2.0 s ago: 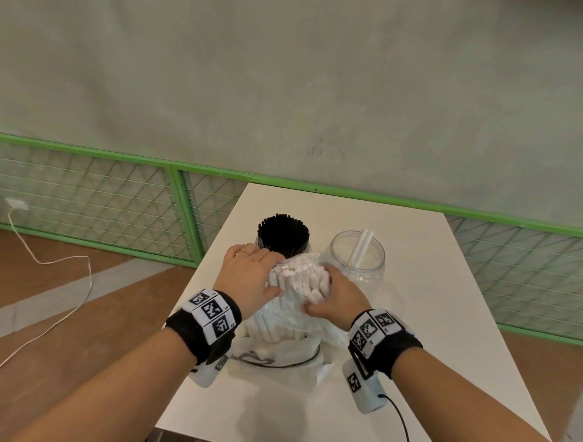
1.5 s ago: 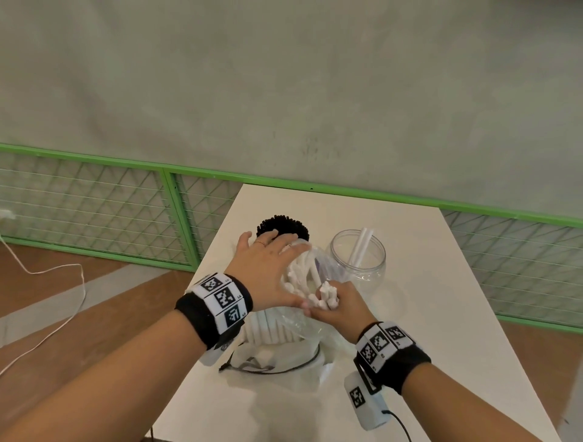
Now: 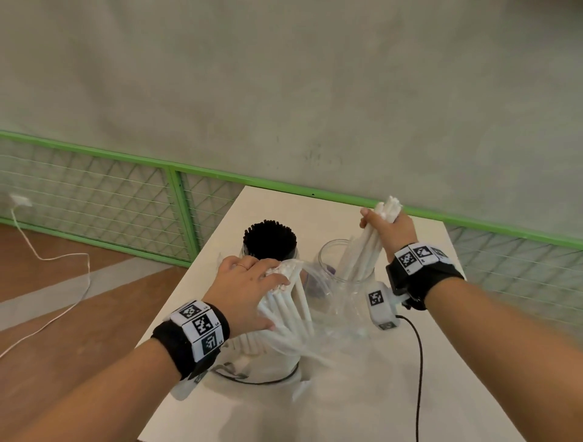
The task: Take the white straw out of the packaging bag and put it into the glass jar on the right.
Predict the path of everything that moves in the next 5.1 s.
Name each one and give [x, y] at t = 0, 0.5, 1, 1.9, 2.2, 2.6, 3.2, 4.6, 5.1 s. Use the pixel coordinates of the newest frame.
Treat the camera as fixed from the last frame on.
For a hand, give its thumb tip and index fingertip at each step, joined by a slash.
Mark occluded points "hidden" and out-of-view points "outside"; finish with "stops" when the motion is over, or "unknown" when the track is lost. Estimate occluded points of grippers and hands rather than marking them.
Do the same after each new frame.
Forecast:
clear plastic packaging bag: [293, 319] [298, 316] [286, 322] [262, 327] [259, 330] [256, 332] [269, 328] [291, 318] [296, 314]
bunch of white wrapped straws: [367, 244] [343, 258] [343, 258] [343, 258] [343, 258] [343, 258] [343, 258] hidden hidden
small bunch of white wrapped straws: hidden hidden hidden hidden [280, 316] [288, 315] [355, 286] [340, 255] hidden
left hand: [276, 334]/[285, 287] [278, 331]/[287, 283] [276, 335]/[286, 282] [250, 310]/[286, 268] [259, 330]/[291, 270] [256, 334]/[291, 270] [259, 325]/[292, 267] [262, 322]/[290, 263] [264, 324]/[290, 262]
right hand: [361, 209]/[364, 224] [361, 227]/[370, 214] [313, 319]/[306, 304] [288, 323]/[290, 305] [265, 339]/[295, 300] [274, 328]/[288, 320] [332, 271]/[326, 291] [323, 269]/[353, 222] [327, 251]/[326, 242]

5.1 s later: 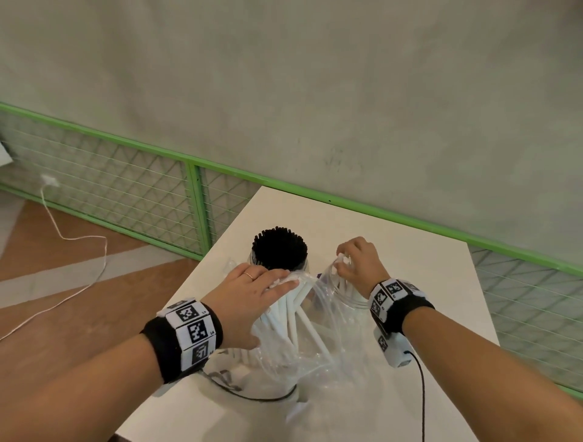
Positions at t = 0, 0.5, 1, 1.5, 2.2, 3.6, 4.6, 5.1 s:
clear plastic packaging bag: [299, 333] [301, 330] [301, 333] [297, 333] [270, 339] [264, 339] [272, 342] [283, 338]
bunch of white wrapped straws: hidden hidden hidden hidden [283, 303] [312, 312] [332, 299] [391, 252]
left hand: [264, 339]/[298, 276] [266, 338]/[297, 275] [266, 336]/[297, 274] [269, 332]/[298, 272] [277, 318]/[291, 259] [272, 320]/[293, 273] [269, 318]/[290, 275] [267, 318]/[290, 276]
right hand: [338, 266]/[338, 256] [359, 250]/[357, 245] [355, 251]/[357, 237] [351, 276]/[347, 271] [267, 325]/[291, 283] [305, 288]/[308, 292] [346, 264]/[339, 270] [405, 214]/[402, 217]

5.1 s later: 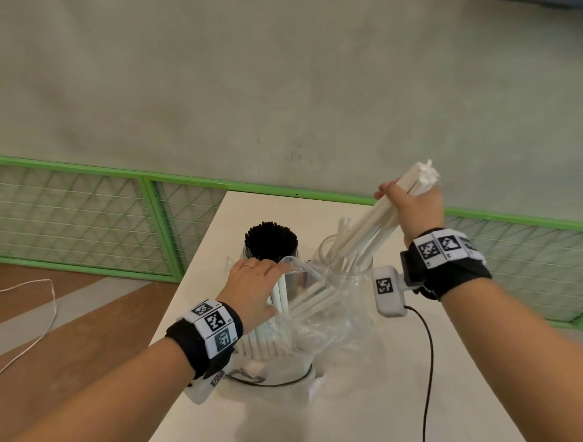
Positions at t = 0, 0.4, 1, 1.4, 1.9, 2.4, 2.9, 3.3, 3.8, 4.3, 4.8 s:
clear plastic packaging bag: [296, 319] [301, 314] [306, 309] [305, 307] [307, 305] [308, 305] [308, 306] [305, 306] [291, 312] [280, 315] [281, 320]
bunch of white wrapped straws: [381, 217] [357, 247] [347, 247] [347, 247] [346, 251] [346, 255] [345, 252] [351, 248] stops
bunch of white wrapped straws: hidden hidden hidden hidden hidden hidden hidden hidden hidden [302, 287] [285, 284]
left hand: [278, 305]/[290, 262] [275, 308]/[288, 266] [277, 310]/[286, 266] [277, 306]/[284, 263] [277, 306]/[285, 261] [274, 313]/[284, 264] [276, 303]/[283, 261] [276, 302]/[283, 260] [276, 301]/[283, 260] [273, 306]/[282, 264] [276, 299]/[281, 248]
right hand: [384, 185]/[383, 187] [344, 239]/[347, 239] [347, 223]/[354, 203] [333, 238]/[345, 202] [343, 223]/[336, 232] [338, 250]/[335, 235] [336, 229]/[338, 225] [343, 221]/[345, 204] [326, 309]/[323, 313] [298, 300]/[302, 273] [268, 298]/[277, 278]

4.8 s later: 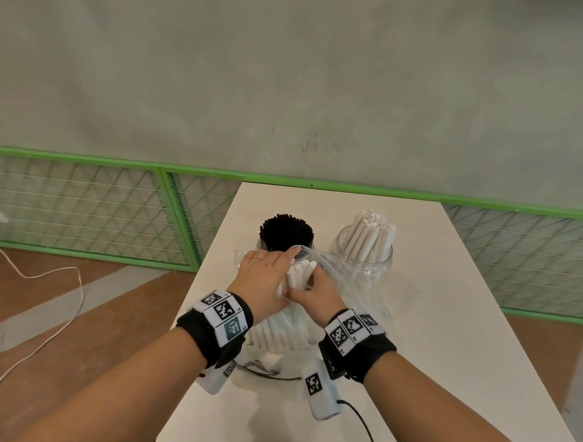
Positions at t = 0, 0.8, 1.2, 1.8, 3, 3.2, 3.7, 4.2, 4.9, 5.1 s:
clear plastic packaging bag: [296, 314] [287, 308] [284, 316] [284, 317] [288, 313] [291, 313] [308, 310] [310, 310] [319, 309] [319, 308]
bunch of white wrapped straws: [301, 278] [310, 269] [306, 288] [298, 290] [328, 290] [334, 284] [438, 190] [378, 237] [364, 244] [363, 243]
left hand: [291, 293]/[296, 241] [271, 289]/[279, 251] [284, 301]/[280, 253] [283, 287]/[279, 277] [282, 283]/[273, 271] [283, 282]/[273, 270] [283, 283]/[272, 272] [284, 285]/[269, 277] [283, 285]/[271, 273] [283, 284]/[272, 269]
right hand: [283, 292]/[292, 271] [297, 263]/[299, 252] [287, 279]/[304, 257] [280, 287]/[286, 273] [315, 287]/[319, 272] [324, 270]/[325, 264] [418, 166]/[417, 167] [361, 226]/[371, 220] [347, 241]/[343, 214] [345, 228]/[351, 213]

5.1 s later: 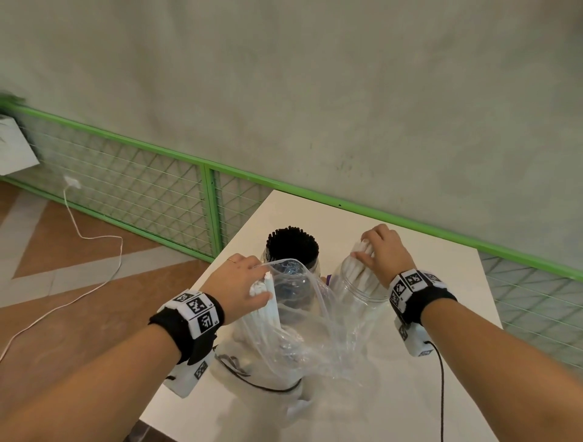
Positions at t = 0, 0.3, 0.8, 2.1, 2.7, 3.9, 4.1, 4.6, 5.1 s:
clear plastic packaging bag: [302, 326] [302, 326] [283, 324] [265, 324] [264, 322] [269, 323] [271, 320] [275, 325] [285, 325]
bunch of white wrapped straws: hidden hidden hidden [279, 294] [267, 294] [290, 302] [290, 298] [332, 261] [396, 248]
left hand: [271, 294]/[269, 278] [272, 292]/[268, 276] [277, 296]/[272, 272] [258, 303]/[272, 270] [257, 296]/[260, 274] [257, 291]/[260, 277] stops
right hand: [353, 253]/[362, 239] [354, 243]/[372, 221] [287, 304]/[289, 284] [257, 299]/[263, 285] [246, 301]/[256, 280] [272, 308]/[277, 302] [271, 302]/[275, 297] [322, 240]/[317, 241] [390, 222]/[388, 229]

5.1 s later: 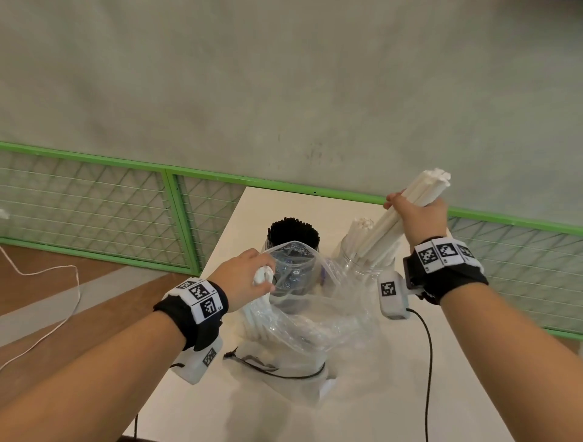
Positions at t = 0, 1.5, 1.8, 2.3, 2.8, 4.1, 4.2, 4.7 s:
clear plastic packaging bag: [307, 312] [310, 307] [308, 306] [307, 307] [301, 330] [298, 316] [298, 313] [304, 310]
bunch of white wrapped straws: [401, 219] [360, 242] [358, 243] hidden hidden hidden hidden hidden
single white wrapped straw: hidden hidden hidden hidden hidden [298, 293] [302, 286] [338, 264]
left hand: [275, 284]/[274, 271] [274, 280]/[273, 266] [272, 281]/[272, 267] [270, 281]/[271, 269] [288, 332]/[293, 323] [282, 296]/[284, 285] [282, 284]/[281, 274] [284, 277]/[281, 267]
right hand: [390, 197]/[390, 202] [353, 239]/[365, 212] [354, 240]/[361, 220] [339, 237]/[336, 235] [303, 294]/[298, 295] [297, 315]/[304, 313] [300, 306]/[303, 306] [325, 241]/[326, 261]

